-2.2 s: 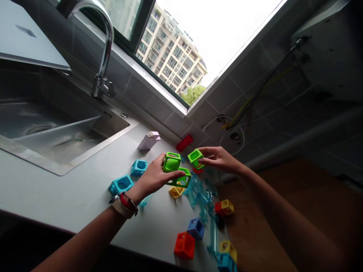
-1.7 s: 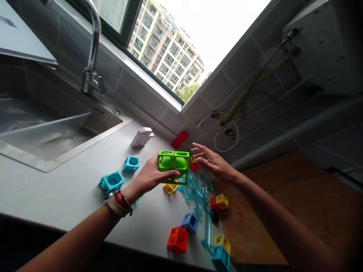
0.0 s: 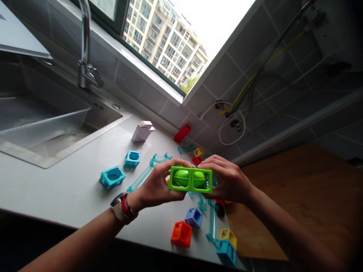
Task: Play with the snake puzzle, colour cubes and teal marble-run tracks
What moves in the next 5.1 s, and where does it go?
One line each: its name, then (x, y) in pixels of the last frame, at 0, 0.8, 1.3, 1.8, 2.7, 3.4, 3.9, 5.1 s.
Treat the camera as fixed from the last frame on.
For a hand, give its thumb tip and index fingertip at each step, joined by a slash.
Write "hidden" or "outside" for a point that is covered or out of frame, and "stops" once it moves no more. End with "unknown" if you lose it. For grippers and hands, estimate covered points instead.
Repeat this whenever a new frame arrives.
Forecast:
green multi-cube block: (186, 179) (190, 169) (186, 170) (189, 176) (225, 159) (209, 156) hidden hidden
green cube: (201, 180) (198, 159) (194, 159) (196, 167) hidden hidden hidden hidden
yellow cube: (199, 153) (199, 153) (199, 153) (199, 153) (199, 153) (199, 153) (199, 153) (206, 148)
left hand: (188, 193)/(192, 168) (175, 155)/(188, 158) (176, 156)/(184, 161) (186, 164)/(190, 166) (198, 194)/(197, 191) (196, 197)/(198, 198) (196, 200)/(198, 202) (195, 195)/(197, 194)
right hand: (200, 191)/(195, 173) (200, 164)/(196, 155) (201, 173)/(193, 164) (204, 175)/(201, 174) (226, 156)/(229, 150) (211, 150)/(214, 152) unknown

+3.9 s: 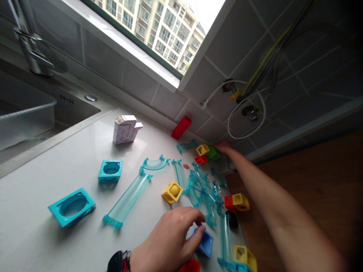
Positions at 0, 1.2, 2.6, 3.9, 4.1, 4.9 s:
yellow cube: (202, 150) (212, 146) (268, 217) (223, 251) (221, 246) (220, 248)
yellow cube: (240, 202) (240, 202) (240, 202) (241, 201) (240, 200) (248, 253)
orange cube: (201, 159) (205, 154) (183, 202) (180, 199) stops
red cube: (230, 202) (230, 202) (230, 202) (230, 202) (229, 200) (224, 266)
left hand: (204, 230)/(207, 230) (201, 224)/(204, 219) (192, 210)/(192, 181) (219, 266)/(224, 227) (218, 263)/(223, 225) (226, 251)/(217, 214)

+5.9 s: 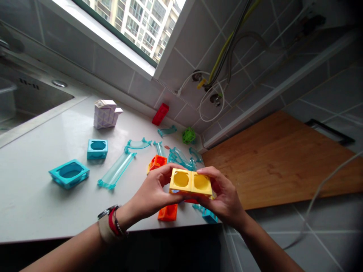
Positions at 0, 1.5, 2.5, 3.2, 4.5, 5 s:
yellow cube: (181, 181) (166, 168) (85, 111) (122, 184) (164, 179) (168, 174)
yellow cube: (201, 184) (183, 167) (116, 121) (121, 204) (161, 191) (164, 185)
yellow cube: (151, 168) (151, 168) (151, 168) (151, 168) (166, 161) (173, 160)
orange cube: (158, 162) (158, 162) (158, 162) (158, 162) (183, 167) (193, 168)
red cube: (192, 200) (205, 172) stops
left hand: (190, 199)/(187, 176) (177, 180)/(175, 160) (96, 105)/(105, 102) (126, 183)/(125, 177) (171, 174)/(165, 166) (174, 170)/(169, 164)
right hand: (193, 199)/(198, 176) (203, 173)/(203, 165) (194, 194)/(191, 184) (184, 213)/(183, 200) (184, 170)/(185, 164) (196, 172)/(193, 167)

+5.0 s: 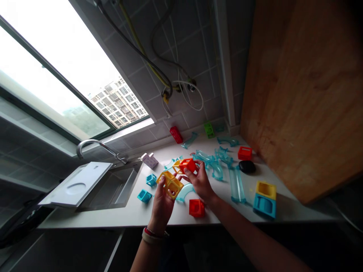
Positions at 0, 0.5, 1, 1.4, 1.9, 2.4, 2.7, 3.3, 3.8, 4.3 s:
yellow cube: (166, 181) (164, 183) (162, 188) (161, 188) (163, 185) (154, 185) (155, 190) (161, 192) (165, 196) (163, 198)
yellow cube: (175, 188) (172, 192) (169, 199) (167, 199) (166, 199) (162, 198) (163, 202) (168, 208) (172, 215) (171, 217)
yellow cube: (178, 167) (178, 174) (175, 182) (174, 181) (176, 182) (168, 178) (169, 182) (177, 186) (181, 190) (180, 192)
orange cube: (188, 166) (187, 182) (182, 196) (181, 198) (184, 194) (197, 175) (200, 171) (197, 176) stops
left hand: (166, 177)/(169, 173) (164, 178)/(167, 173) (166, 181)/(170, 178) (169, 184)/(169, 178) (172, 187)/(166, 181) (162, 183)/(162, 177) (160, 186)/(163, 180) (169, 190)/(169, 183) (167, 191)/(174, 187) (171, 196)/(170, 187)
right hand: (186, 169)/(193, 163) (189, 194)/(189, 181) (190, 205)/(180, 196) (189, 207)/(177, 199) (193, 203)/(186, 189) (196, 179)/(199, 169) (200, 175)/(198, 163) (188, 176)/(184, 184) (184, 201)/(179, 179) (185, 208)/(176, 180)

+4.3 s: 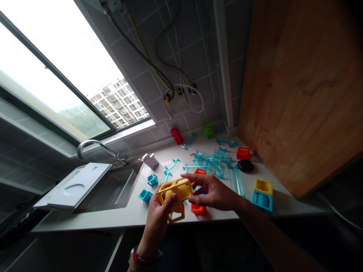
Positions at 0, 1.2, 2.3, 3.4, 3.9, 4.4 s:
yellow cube: (168, 193) (187, 193) (194, 180) (179, 185) (173, 163) (124, 169)
yellow cube: (176, 212) (187, 214) (191, 197) (170, 202) (164, 171) (127, 178)
yellow cube: (183, 189) (202, 194) (209, 184) (193, 193) (179, 174) (133, 165)
left hand: (176, 191)/(173, 185) (194, 202)/(190, 189) (168, 186)/(172, 178) (177, 217)/(172, 185) (157, 177)/(167, 163) (119, 174)/(123, 166)
right hand: (189, 202)/(180, 177) (189, 193)/(187, 180) (197, 176)/(196, 173) (192, 176)/(184, 179) (188, 177)/(187, 164) (191, 191)/(187, 186)

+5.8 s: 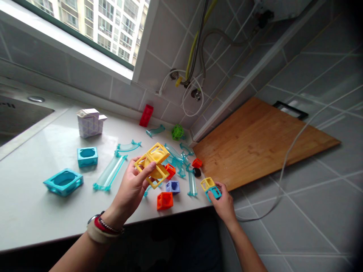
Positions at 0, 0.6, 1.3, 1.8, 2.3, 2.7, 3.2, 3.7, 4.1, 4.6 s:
yellow cube: (144, 164) (157, 174) (163, 183) (160, 179) (155, 176) (155, 176) (147, 172) (149, 173) (153, 177) (147, 172)
yellow cube: (157, 175) (164, 190) (170, 202) (165, 197) (165, 192) (164, 192) (157, 187) (159, 188) (161, 193) (160, 186)
yellow cube: (158, 154) (172, 168) (180, 177) (176, 174) (170, 168) (171, 168) (162, 162) (164, 164) (169, 167) (163, 162)
yellow cube: (208, 184) (180, 183) (188, 195) (182, 191) (180, 183) (180, 184) (183, 175) (177, 178) (178, 183) (183, 174)
teal cube: (214, 193) (193, 175) (195, 169) (207, 166) (205, 187) hidden hidden hidden (188, 192) (188, 192)
left hand: (157, 163)/(148, 155) (170, 176)/(160, 163) (176, 187)/(169, 172) (174, 182)/(166, 171) (170, 177)/(160, 166) (170, 178)/(167, 167) (163, 169)/(165, 164) (163, 169)/(167, 166) (168, 175)/(166, 169) (162, 170)/(159, 164)
right hand: (210, 191)/(215, 184) (191, 175)/(194, 166) (192, 165)/(197, 159) (207, 164)/(211, 160) (204, 180)/(208, 174) (182, 187)/(180, 180) (182, 188)/(184, 171) (183, 194)/(175, 180) (186, 183)/(187, 161) (184, 179)/(186, 164)

